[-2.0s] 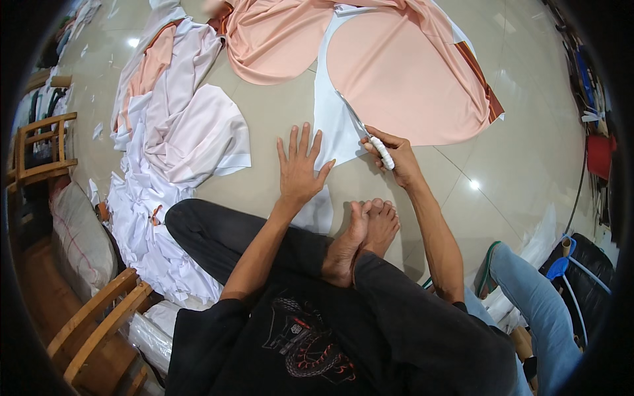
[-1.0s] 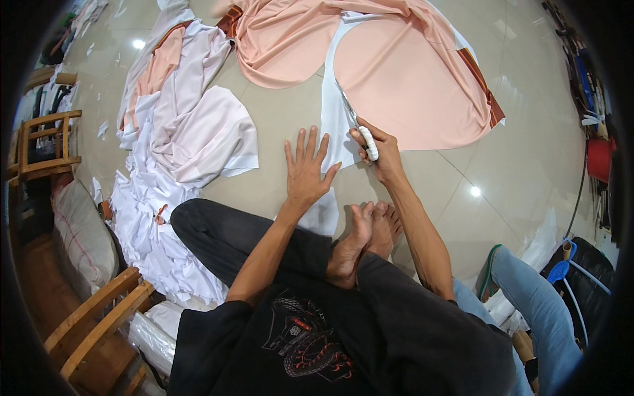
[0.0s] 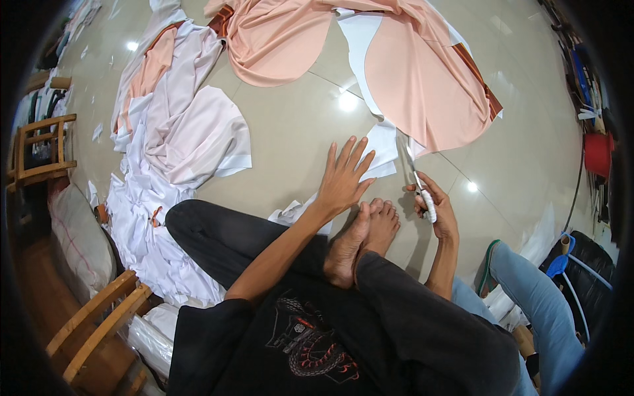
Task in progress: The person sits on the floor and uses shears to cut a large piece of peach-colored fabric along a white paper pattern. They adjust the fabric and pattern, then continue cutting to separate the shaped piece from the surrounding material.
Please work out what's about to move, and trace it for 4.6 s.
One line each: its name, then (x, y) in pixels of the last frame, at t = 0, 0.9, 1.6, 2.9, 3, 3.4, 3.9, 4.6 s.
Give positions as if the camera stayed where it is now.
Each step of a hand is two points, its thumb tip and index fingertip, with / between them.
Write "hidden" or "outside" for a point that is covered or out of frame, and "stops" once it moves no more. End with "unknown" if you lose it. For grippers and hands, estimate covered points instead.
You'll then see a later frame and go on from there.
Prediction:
white-handled shears: (419, 185) (418, 179) (397, 154) (378, 146) (379, 145) (367, 135) (367, 129) (359, 111)
long irregular white offcut: (379, 150) (372, 151) (364, 148) (358, 149) (356, 149) (350, 147) (351, 148) (349, 153)
left hand: (371, 180)/(373, 152) (386, 162)/(389, 134) (366, 170)/(367, 150) (358, 174)/(362, 154) (353, 174)/(357, 153) (349, 176)/(351, 155) stops
right hand: (414, 196)/(417, 173) (418, 192)/(416, 169) (398, 167)/(395, 147) (375, 156)/(376, 140) (375, 154)/(376, 139) (361, 145)/(363, 130) (363, 138)/(365, 124) (349, 119)/(356, 107)

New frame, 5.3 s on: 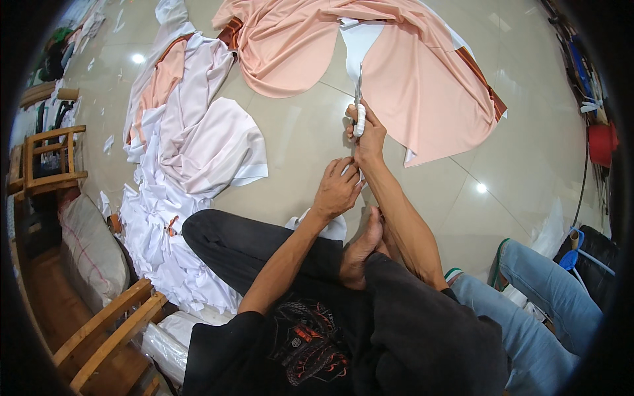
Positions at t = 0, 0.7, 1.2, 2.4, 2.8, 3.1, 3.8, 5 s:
white-handled shears: (359, 101) (356, 87) (362, 103) (417, 159) (412, 151) (411, 145) (409, 124) (417, 96)
large peach fabric with brown bands: (391, 54) (386, 53) (389, 46) (419, 62) (414, 58) (412, 56) (411, 55) (406, 51)
long irregular white offcut: (356, 163) (347, 164) (350, 158) (401, 179) (398, 183) (396, 185) (397, 181) (403, 158)
left hand: (361, 183)/(359, 170) (359, 187)/(362, 175) (359, 185)/(362, 170) (397, 146)/(399, 121) (396, 144)/(399, 119) (395, 145)/(398, 118) (390, 140)/(396, 116) (392, 141)/(397, 115)
right hand: (351, 109)/(357, 99) (348, 96)/(354, 85) (354, 111)/(362, 100) (416, 170)/(417, 153) (406, 157)/(410, 143) (403, 150)/(408, 138) (402, 129)/(407, 119) (410, 102)/(411, 92)

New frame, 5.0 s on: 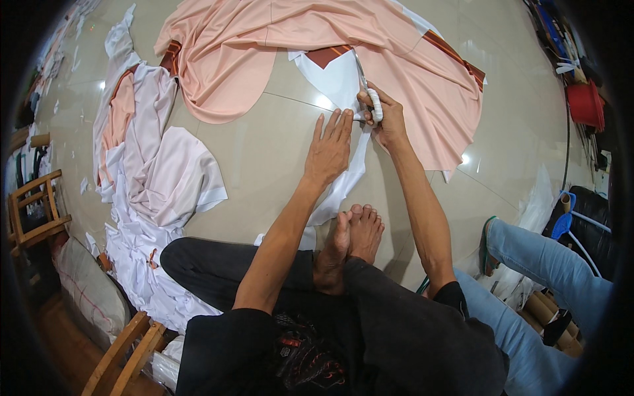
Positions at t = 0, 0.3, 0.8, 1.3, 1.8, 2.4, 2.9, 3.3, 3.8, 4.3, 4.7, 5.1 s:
white-handled shears: (369, 87) (369, 89) (406, 120) (457, 133) (417, 44) (376, 131) (357, 115) (354, 112) (356, 108) (354, 104) (344, 101) (341, 104)
large peach fabric with brown bands: (352, 40) (350, 39) (342, 37) (358, 66) (345, 74) (339, 76) (329, 78) stops
long irregular white offcut: (359, 158) (360, 158) (363, 154) (366, 181) (366, 181) (366, 181) (312, 155) (314, 156) stops
straight narrow white offcut: hidden hidden hidden (290, 117) (262, 105) hidden hidden hidden hidden hidden hidden hidden
left hand: (347, 140)/(349, 112) (347, 139)/(349, 111) (351, 152)/(356, 127) (351, 107)/(345, 84) (325, 101)/(293, 79) (317, 87)/(299, 62) (298, 142)/(283, 115) stops
right hand: (360, 95)/(362, 83) (362, 97)/(365, 84) (402, 138)/(413, 115) (447, 145)/(461, 128) (418, 57)/(424, 39) (380, 150)/(377, 125) (364, 124)/(352, 110) (361, 120)/(349, 106) (364, 113)/(349, 102) (364, 115)/(349, 102) (351, 107)/(340, 99) (349, 114)/(336, 100)

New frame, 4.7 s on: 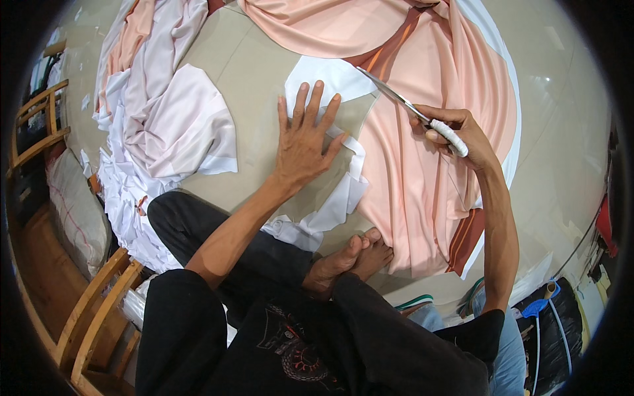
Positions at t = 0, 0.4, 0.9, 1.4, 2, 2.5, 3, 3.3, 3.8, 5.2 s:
white-handled shears: (421, 116) (416, 117) (414, 118) (411, 113) (408, 102) (407, 95) (412, 102) (469, 189) (551, 145) (434, 237)
large peach fabric with brown bands: (416, 79) (416, 79) (416, 79) (416, 79) (416, 79) (416, 79) (416, 79) (417, 81) (449, 96) (482, 136)
long irregular white offcut: (356, 163) (357, 164) (358, 164) (359, 164) (359, 165) (359, 165) (359, 164) (346, 175) (328, 210) (328, 210)
straight narrow white offcut: hidden hidden hidden hidden hidden hidden hidden hidden (391, 75) (393, 133)
right hand: (427, 131)/(415, 108) (420, 136)/(411, 108) (422, 133)/(409, 108) (420, 128)/(406, 104) (411, 117)/(400, 94) (411, 111)/(398, 85) (427, 131)/(412, 98) (458, 199)/(480, 169) (540, 153)/(552, 152) (431, 256)/(434, 229)

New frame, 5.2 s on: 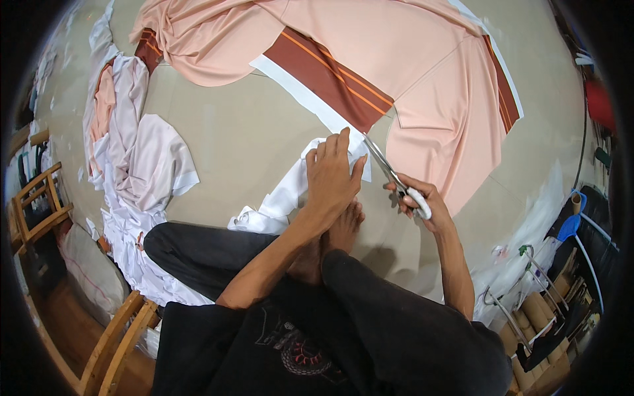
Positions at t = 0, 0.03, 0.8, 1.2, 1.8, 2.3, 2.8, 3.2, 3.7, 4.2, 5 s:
white-handled shears: (398, 179) (399, 180) (396, 167) (387, 158) (381, 158) (370, 144) (361, 131) (355, 123) (342, 115) (334, 106) (333, 109)
large peach fabric with brown bands: (381, 59) (383, 62) (381, 63) (378, 63) (378, 62) (376, 57) (373, 57) (371, 53) (367, 51) (363, 48) (351, 48)
left hand: (362, 161)/(344, 130) (362, 163)/(345, 134) (359, 166)/(351, 146) (361, 168)/(352, 153) (360, 167)/(353, 148) (362, 171)/(355, 148) (363, 173)/(355, 152) (363, 173)/(356, 152) (363, 173)/(357, 151) (368, 178)/(360, 151) (373, 182)/(366, 155)
right hand: (403, 199)/(396, 173) (402, 197)/(394, 171) (401, 176)/(391, 156) (391, 170)/(383, 148) (383, 172)/(376, 147) (369, 158)/(365, 135) (360, 143)/(356, 124) (353, 137)/(351, 117) (340, 128)/(339, 109) (332, 117)/(329, 99) (333, 121)/(327, 103)

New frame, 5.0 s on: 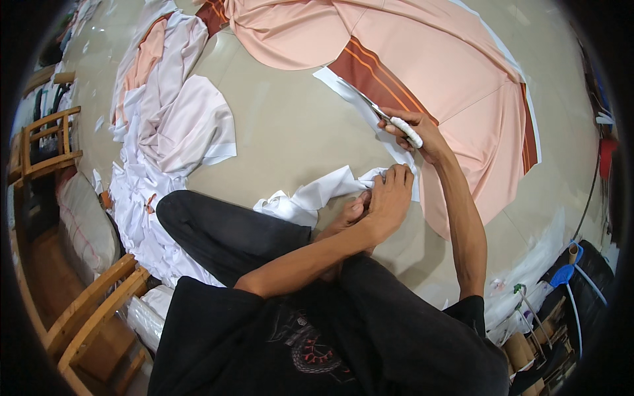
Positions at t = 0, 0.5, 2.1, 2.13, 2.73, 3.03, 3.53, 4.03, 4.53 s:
white-handled shears: (386, 117) (388, 126) (377, 118) (389, 111) (499, 191) (510, 171) (508, 120) (454, 173) (455, 171)
large peach fabric with brown bands: (418, 67) (413, 71) (416, 60) (416, 60) (387, 56) (398, 72) (413, 101) (438, 135) (398, 106)
long irregular white offcut: (317, 191) (317, 191) (311, 196) (302, 195) (284, 188) (288, 194) stops
straight narrow white offcut: (369, 117) (368, 120) (369, 138) (369, 133) (242, 156) stops
left hand: (403, 193)/(404, 167) (404, 196)/(408, 171) (375, 195)/(374, 168) (364, 184)/(360, 153) (269, 199)/(261, 181) (306, 139)/(293, 100) (410, 214)/(410, 186) (320, 117)/(315, 85) (336, 125)/(317, 87)
right hand: (386, 128)/(381, 111) (387, 136)/(381, 118) (376, 133)/(378, 105) (384, 131)/(390, 101) (497, 197)/(512, 189) (496, 171)/(512, 166) (501, 132)/(513, 122) (447, 185)/(463, 172) (448, 185)/(470, 169)

